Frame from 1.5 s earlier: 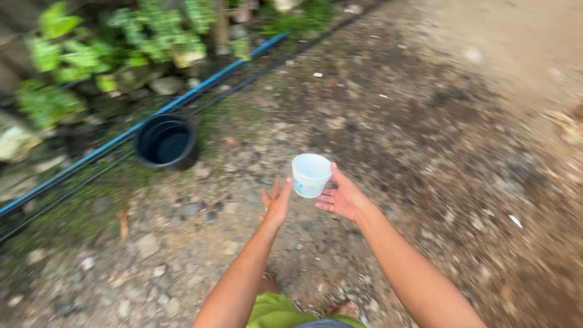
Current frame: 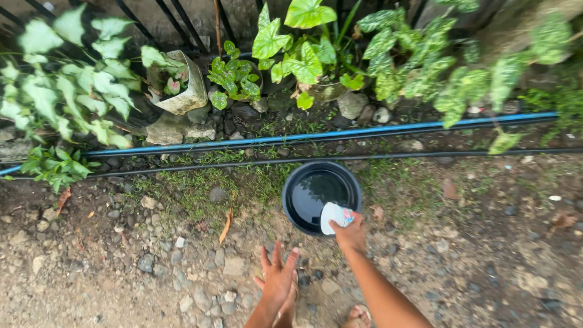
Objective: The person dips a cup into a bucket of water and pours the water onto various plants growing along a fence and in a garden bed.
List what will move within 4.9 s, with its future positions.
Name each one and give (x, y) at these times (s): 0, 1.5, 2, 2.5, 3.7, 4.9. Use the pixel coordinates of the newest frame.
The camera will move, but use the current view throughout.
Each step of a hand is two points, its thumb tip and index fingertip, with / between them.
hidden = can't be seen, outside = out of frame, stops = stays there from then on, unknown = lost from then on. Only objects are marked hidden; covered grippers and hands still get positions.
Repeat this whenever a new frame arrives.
white plastic cup with blue label: (335, 219) (383, 249) (475, 290) outside (566, 91) (501, 68)
left hand: (295, 254)/(277, 244) (368, 255)/(359, 226) (467, 295)/(438, 255) outside/(534, 243) outside/(510, 69) (502, 49)/(458, 61)
right hand: (330, 223)/(354, 215) (404, 266)/(399, 241) (521, 308)/(489, 290) (512, 253)/(509, 240) (513, 111)/(494, 112) (447, 78)/(431, 86)

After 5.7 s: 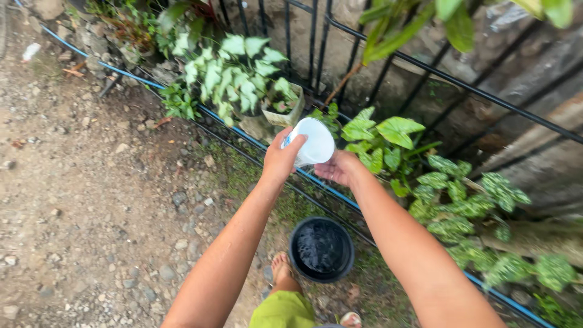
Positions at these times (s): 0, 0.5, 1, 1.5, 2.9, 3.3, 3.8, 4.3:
white plastic cup with blue label: (309, 143) (283, 111) (374, 95) (446, 79) (537, 83) (485, 76) (500, 58) outside
left hand: (303, 139)/(291, 131) (268, 97)/(275, 106) (380, 89)/(355, 81) (459, 70)/(417, 67) (542, 68)/(503, 73) (505, 77)/(464, 64) (490, 39)/(468, 58) (483, 61)/(463, 64)
right hand: (325, 150)/(319, 153) (299, 126)/(293, 129) (382, 114)/(378, 115) (460, 94)/(446, 88) (529, 120)/(518, 119) (466, 112)/(457, 111) (532, 49)/(498, 47) outside

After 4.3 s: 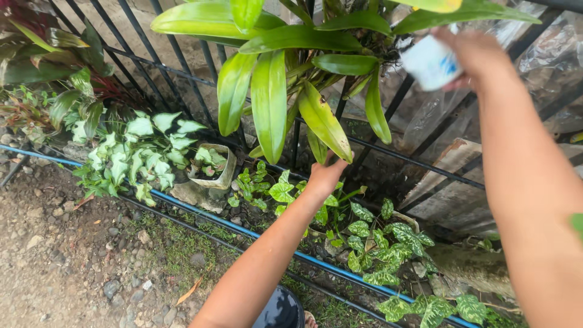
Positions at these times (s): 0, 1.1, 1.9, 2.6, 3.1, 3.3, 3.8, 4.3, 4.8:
white plastic cup with blue label: (432, 62) (450, 58) (425, 109) (287, 317) outside (285, 315) (271, 322) outside outside
left hand: (350, 157)/(341, 150) (344, 168)/(334, 166) (305, 204)/(298, 202) (230, 295)/(226, 284) outside/(213, 319) outside/(213, 324) outside outside outside
right hand: (436, 31)/(440, 45) (471, 21)/(464, 31) (454, 107)/(443, 103) (288, 325)/(305, 315) outside/(281, 325) (278, 327)/(280, 309) outside/(282, 319) outside outside

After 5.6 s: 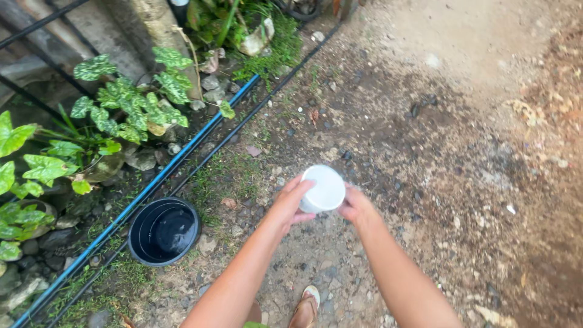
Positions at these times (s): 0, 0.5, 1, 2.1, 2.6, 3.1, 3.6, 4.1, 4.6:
white plastic cup with blue label: (321, 190) (345, 188) (353, 196) (329, 226) (288, 240) (322, 260) (398, 296) (503, 327) outside
left hand: (311, 182)/(306, 174) (335, 179)/(334, 175) (347, 187)/(339, 180) (323, 215)/(322, 207) (282, 235)/(279, 215) (318, 253)/(316, 231) (405, 293)/(384, 256) (522, 326)/(490, 290) outside/(559, 308)
right hand: (336, 181)/(327, 177) (351, 181)/(341, 179) (359, 192)/(351, 191) (339, 213)/(328, 212) (302, 228)/(296, 227) (336, 245)/(328, 242) (396, 271)/(384, 264) (480, 299)/(467, 289) (537, 326)/(522, 314)

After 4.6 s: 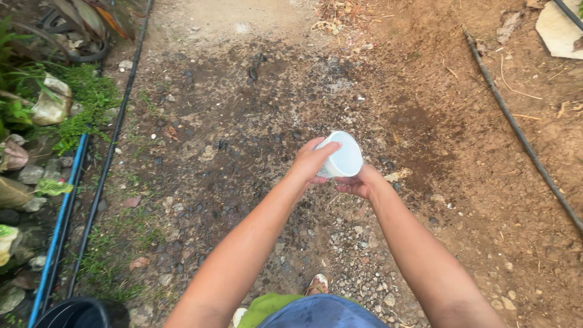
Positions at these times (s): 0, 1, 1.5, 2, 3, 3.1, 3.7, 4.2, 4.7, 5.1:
white plastic cup with blue label: (339, 155) (425, 132) (457, 118) (463, 108) (485, 84) (486, 76) (474, 48) (457, 2) outside outside
left hand: (337, 145)/(324, 140) (431, 118)/(414, 117) (469, 113)/(456, 98) (474, 87)/(458, 97) (501, 73)/(480, 67) (498, 62)/(477, 64) (486, 36)/(463, 38) outside outside outside
right hand: (347, 161)/(339, 161) (416, 142)/(407, 143) (461, 124)/(443, 123) (458, 130)/(438, 134) (496, 105)/(473, 103) (507, 101)/(471, 99) (468, 78)/(457, 77) (453, 39)/(442, 40) (424, 12)/(419, 11) outside

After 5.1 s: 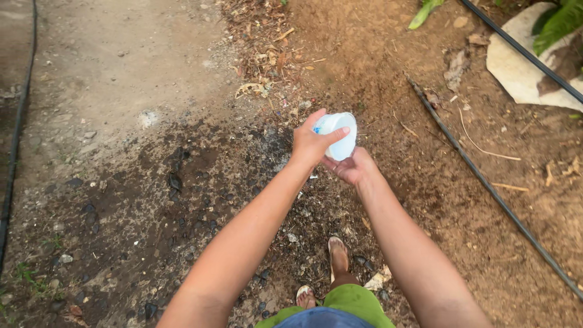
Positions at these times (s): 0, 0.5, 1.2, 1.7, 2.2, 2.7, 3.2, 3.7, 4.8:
white plastic cup with blue label: (336, 136) (341, 88) (350, 91) (367, 103) (392, 163) (470, 229) outside outside outside
left hand: (346, 132)/(324, 111) (350, 81)/(326, 71) (360, 90)/(336, 71) (375, 98)/(355, 81) (405, 165)/(384, 135) (492, 241)/(466, 189) outside outside outside
right hand: (343, 140)/(332, 137) (360, 95)/(345, 88) (348, 112)/(342, 114) (370, 117)/(352, 125) (395, 173)/(381, 170) (445, 220)/(430, 216) (548, 292)/(520, 279) outside outside

